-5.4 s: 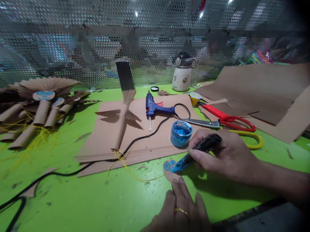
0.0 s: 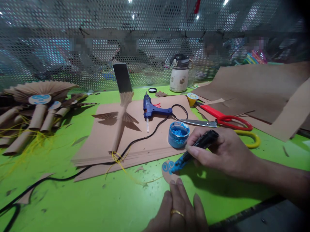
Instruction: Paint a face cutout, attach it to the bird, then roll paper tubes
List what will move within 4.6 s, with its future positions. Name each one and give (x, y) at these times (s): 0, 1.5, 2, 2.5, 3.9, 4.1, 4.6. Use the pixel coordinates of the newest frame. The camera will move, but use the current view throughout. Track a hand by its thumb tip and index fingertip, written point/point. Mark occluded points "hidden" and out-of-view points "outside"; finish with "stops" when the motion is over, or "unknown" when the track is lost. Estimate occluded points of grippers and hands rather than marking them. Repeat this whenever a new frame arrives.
black marker with blue paint-covered tip: (195, 151) (203, 147) (200, 159) (198, 157) (230, 126) (210, 118) (196, 120)
right hand: (188, 150)/(191, 154) (196, 145)/(200, 152) (192, 159)/(195, 164) (190, 156)/(193, 161) (222, 118)/(219, 120) (206, 110)/(208, 116) (187, 120)/(189, 125)

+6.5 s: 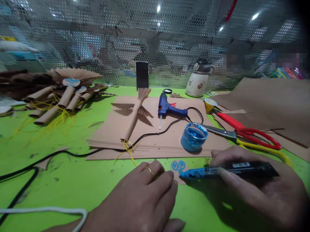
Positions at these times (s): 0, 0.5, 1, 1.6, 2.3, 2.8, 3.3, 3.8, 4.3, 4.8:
black marker with blue paint-covered tip: (228, 171) (226, 173) (225, 174) (225, 175) (231, 179) (230, 180) (232, 180) (234, 176) (229, 178) (229, 174)
left hand: (182, 220)/(179, 189) (181, 218)/(180, 188) (180, 215)/(179, 189) (180, 214)/(181, 190) (179, 213)/(178, 192) (179, 212)/(180, 192) (179, 215)/(179, 191) stops
right hand: (219, 169)/(218, 171) (217, 172)/(213, 170) (214, 174)/(213, 173) (215, 175)/(213, 175) (219, 179)/(216, 180) (220, 180)/(219, 183) (220, 178)/(219, 181) (223, 177)/(220, 176) (220, 179)/(216, 178) (218, 174)/(215, 172)

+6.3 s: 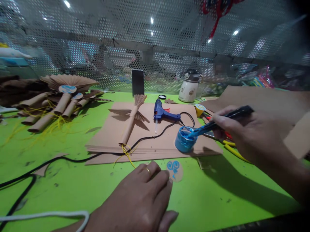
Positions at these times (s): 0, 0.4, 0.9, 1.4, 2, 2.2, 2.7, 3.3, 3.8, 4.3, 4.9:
black marker with blue paint-covered tip: (220, 121) (205, 126) (211, 143) (220, 166) (212, 166) (212, 165) (214, 162) (216, 162) (216, 165) (217, 166) (218, 167)
left hand: (172, 208)/(170, 193) (173, 206)/(173, 188) (176, 207)/(172, 187) (177, 205)/(172, 186) (175, 205)/(172, 186) (175, 205)/(172, 186) (175, 205)/(172, 187) (175, 204)/(174, 187) stops
right hand: (216, 117)/(215, 123) (197, 124)/(199, 130) unknown

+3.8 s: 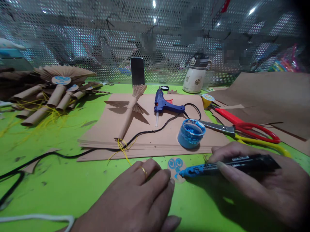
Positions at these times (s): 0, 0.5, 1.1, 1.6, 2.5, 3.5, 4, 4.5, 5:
black marker with blue paint-covered tip: (229, 167) (231, 168) (232, 170) (234, 171) (234, 170) (237, 170) (238, 172) (232, 170) (238, 169)
right hand: (215, 163)/(213, 167) (216, 165)/(213, 168) (217, 167)/(213, 168) (219, 168)/(215, 170) (220, 168)/(215, 170) (222, 169)/(218, 170) (222, 171)/(218, 173) (220, 170)/(216, 170) (223, 166)/(219, 166)

